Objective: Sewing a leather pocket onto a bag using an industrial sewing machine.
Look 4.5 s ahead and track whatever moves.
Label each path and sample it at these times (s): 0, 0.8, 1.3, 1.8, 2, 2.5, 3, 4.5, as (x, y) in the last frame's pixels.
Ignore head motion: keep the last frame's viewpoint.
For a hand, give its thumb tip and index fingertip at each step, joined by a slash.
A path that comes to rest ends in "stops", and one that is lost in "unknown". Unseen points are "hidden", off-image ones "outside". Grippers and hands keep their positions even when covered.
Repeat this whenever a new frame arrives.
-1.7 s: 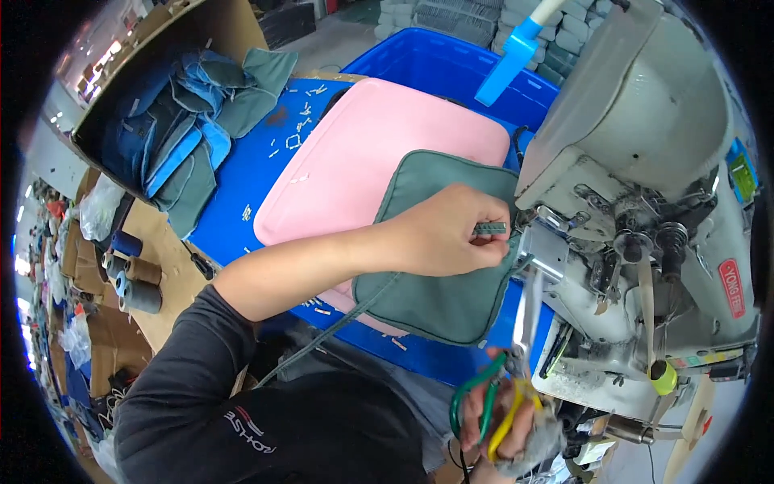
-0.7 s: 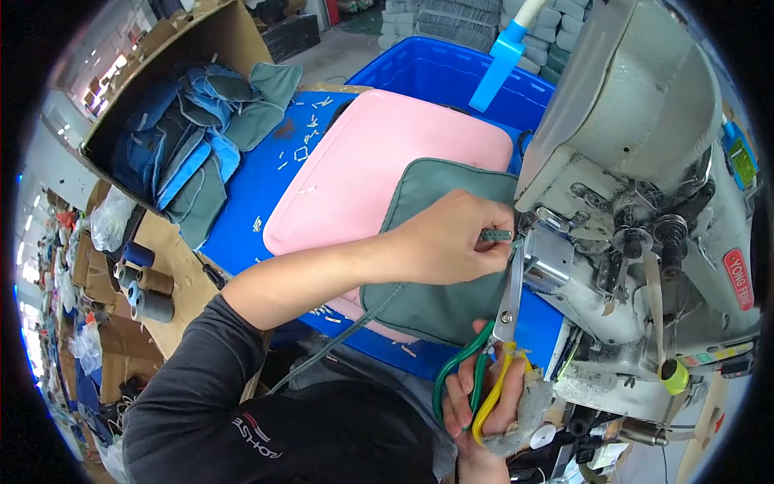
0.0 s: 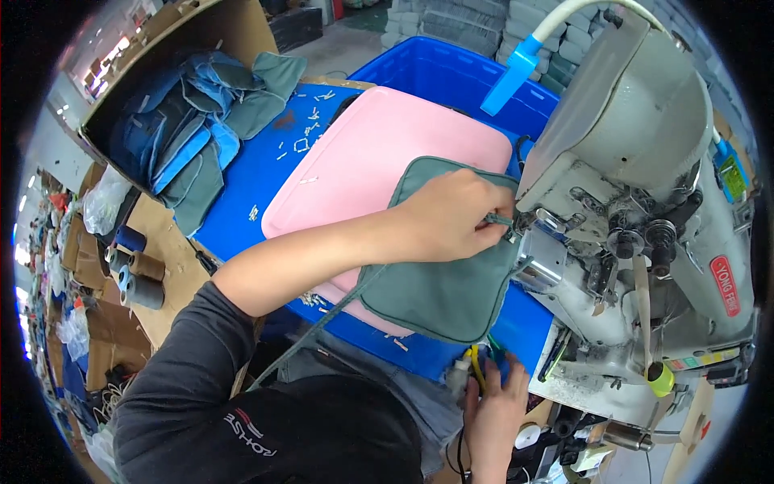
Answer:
long green piping strip: (322, 324) (365, 333) (365, 338) (359, 328) (341, 329) (322, 313) (323, 311) (356, 334)
left hand: (495, 232)/(499, 222) (514, 256)/(492, 256) (525, 248)/(495, 252) (511, 246)/(497, 255) (497, 236)/(494, 239) (505, 251)/(527, 244) (515, 263)/(521, 256) (518, 251)/(503, 262)
right hand: (485, 381)/(499, 361) (523, 285)/(532, 277) (515, 284)/(516, 278) (511, 284)/(515, 275) (511, 285)/(517, 275) (516, 285)/(518, 277) (516, 281)/(517, 275) (514, 263)/(511, 275)

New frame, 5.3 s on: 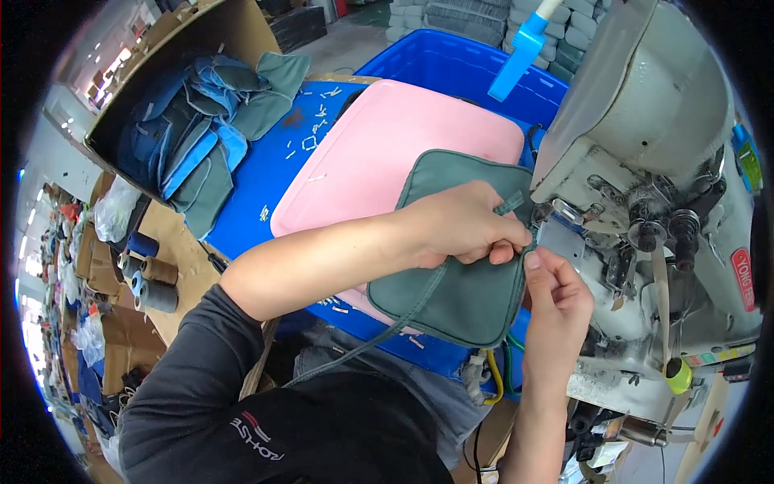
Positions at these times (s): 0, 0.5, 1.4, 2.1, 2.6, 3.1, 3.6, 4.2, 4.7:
green leather pocket panel with piped edge: (453, 249) (454, 248) (447, 249) (460, 247) (462, 242) (463, 241) (464, 236) (462, 225) (462, 216)
long green piping strip: (387, 332) (387, 332) (360, 341) (325, 320) (276, 350) (278, 358) (281, 355) (284, 351) hidden
left hand: (529, 240)/(511, 255) (526, 243)/(506, 260) (516, 242)/(501, 251) (486, 272)/(517, 261) (489, 276)/(502, 262) (494, 271)/(507, 258) (499, 274)/(513, 253) (506, 261)/(523, 236) (494, 307)/(531, 260)
right hand: (532, 256)/(528, 255) (536, 249)/(525, 253) (521, 247)/(509, 261) (527, 268)/(522, 274) (519, 272)/(525, 256) (527, 269)/(523, 253) (536, 270)/(530, 253) (532, 257)/(528, 244) (537, 256)/(524, 261)

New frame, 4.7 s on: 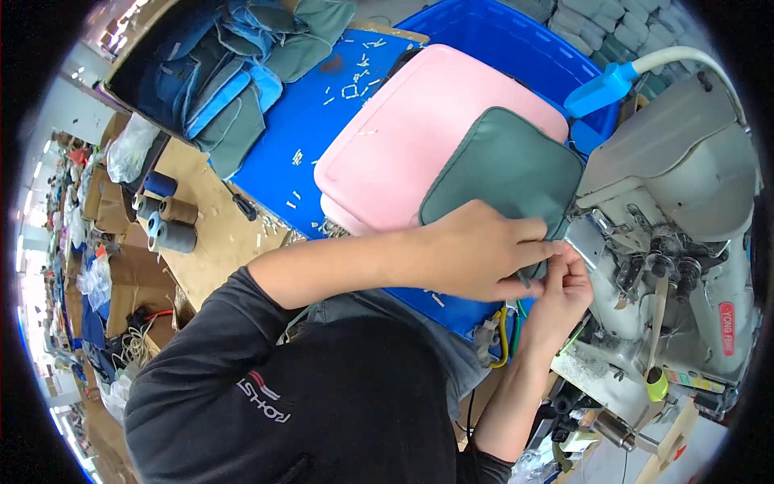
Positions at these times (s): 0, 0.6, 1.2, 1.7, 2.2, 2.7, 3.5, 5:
scissors with green and yellow handles: (505, 324) (505, 324) (517, 306) (525, 318) (513, 306) (487, 329) stops
green leather pocket panel with piped edge: (503, 192) (510, 178) (516, 170) (492, 173) (449, 180) (468, 217) (458, 264) (507, 49)
long green piping strip: hidden hidden hidden hidden hidden hidden (265, 287) (279, 247)
left hand: (519, 281)/(559, 247) (496, 258)/(533, 235) (506, 252)/(540, 229) (471, 257)/(504, 229) (433, 267)/(458, 239) (447, 319)/(456, 300) (459, 226)/(489, 213) (261, 151)/(291, 174)
right hand: (562, 243)/(550, 245) (555, 254)/(542, 261) (512, 335)/(539, 311) (494, 345)/(526, 317) (493, 324)/(529, 306) (513, 236)/(511, 241) (486, 276)/(503, 282) (520, 109)/(510, 111)

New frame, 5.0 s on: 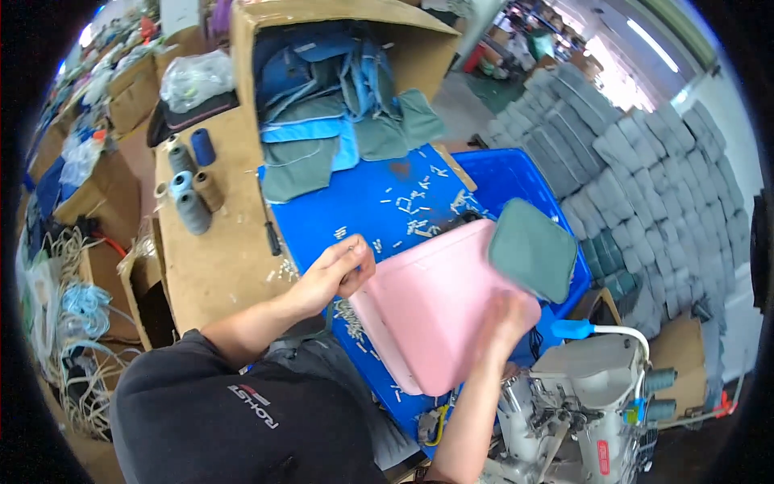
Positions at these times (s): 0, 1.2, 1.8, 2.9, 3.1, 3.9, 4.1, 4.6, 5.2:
long green piping strip: (329, 317) (451, 405) (425, 399) (450, 396) (456, 406) (421, 413) (414, 414) (424, 419) (428, 421)
green leather pocket panel: (299, 168) (299, 168) (299, 168) (458, 239) (449, 328) (443, 343) (442, 342) (448, 354) (453, 360)
left hand: (360, 242)/(364, 269) (476, 342)/(467, 350) (436, 333)/(434, 338) (452, 268)/(460, 261) (441, 357)/(471, 337) (477, 353)/(486, 355) (476, 350)/(484, 353) (485, 365)/(505, 370) (492, 377)/(500, 371)
right hand: (517, 297)/(507, 289) (451, 400)/(439, 403) (429, 391)/(422, 391) (452, 406)/(445, 410) (450, 416)/(449, 420) (470, 384)/(466, 389) (469, 385)/(466, 390) (473, 392)/(468, 398) (475, 396)/(472, 404)

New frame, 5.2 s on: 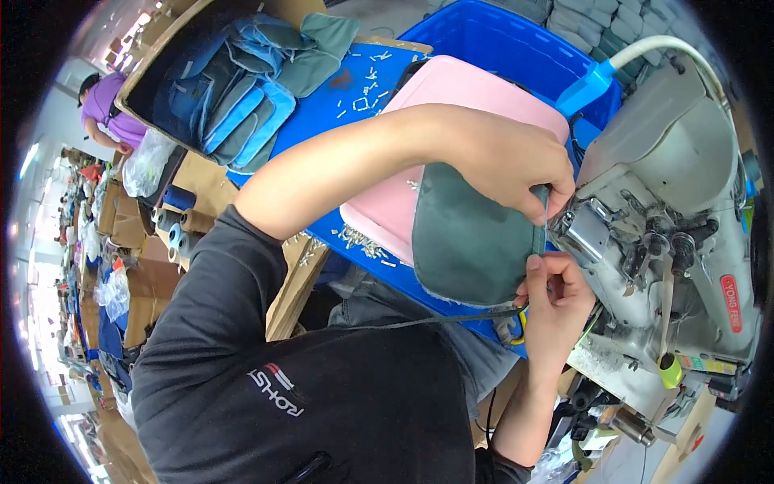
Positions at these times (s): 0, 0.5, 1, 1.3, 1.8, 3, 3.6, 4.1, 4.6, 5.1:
long green piping strip: (480, 317) (488, 321) (495, 312) (499, 301) (495, 298) (333, 370) (159, 359) (153, 366) (326, 317) (495, 351)
green leather pocket panel: (480, 225) (477, 229) (492, 227) (503, 216) (501, 206) (497, 202) (497, 202) (497, 202) (498, 201) (507, 187)
left hand: (532, 222)/(542, 211) (540, 221)/(547, 218) (556, 205)/(578, 187) (571, 201)/(595, 198) (567, 195)/(589, 185) (219, 375)/(229, 383) unknown
right hand: (529, 259)/(531, 271) (541, 256)/(535, 261) (555, 243)/(544, 247) (569, 234)/(556, 238) (569, 225)/(556, 237) (560, 265)/(559, 261) (578, 275)/(576, 267) (575, 288)/(576, 285) (528, 341)/(525, 338) (455, 419)/(455, 404)

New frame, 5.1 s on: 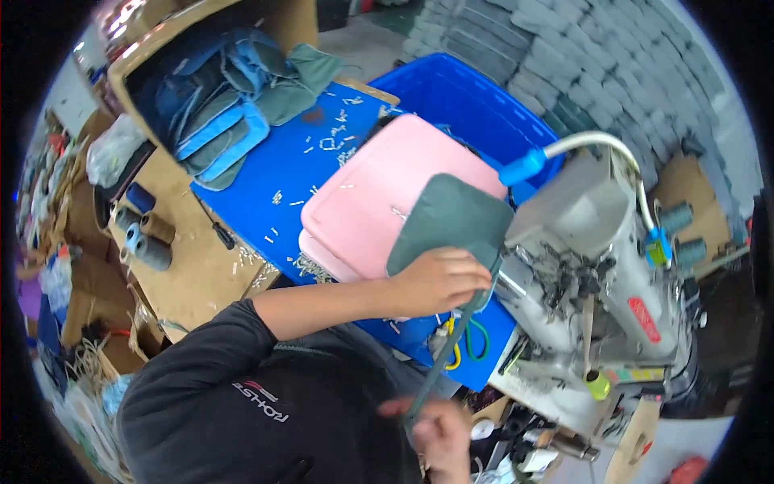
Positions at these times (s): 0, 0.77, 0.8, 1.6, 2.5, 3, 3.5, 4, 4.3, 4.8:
long green piping strip: (438, 368) (451, 342) (451, 342) (425, 332) (415, 336) (415, 340) (405, 327) (417, 330) stops
green leather pocket panel: (451, 236) (451, 237) (451, 237) (460, 222) (459, 220) (438, 222) (432, 229) (425, 237) (430, 236) (436, 230)
left hand: (469, 292)/(486, 287) (459, 316)/(483, 301) (459, 315)/(483, 300) (464, 285)/(489, 280) (467, 284)/(484, 278) (460, 294)/(481, 288) (460, 282)/(484, 280) (459, 298)/(485, 292) stops
right hand: (408, 425)/(407, 413) (474, 300)/(468, 303) (474, 299)/(469, 302) (482, 278)/(478, 278) (466, 274)/(463, 281) (483, 279)/(476, 280) (479, 279)/(470, 283) (476, 288)/(473, 293) (489, 281)/(482, 279) (482, 285)/(474, 290)

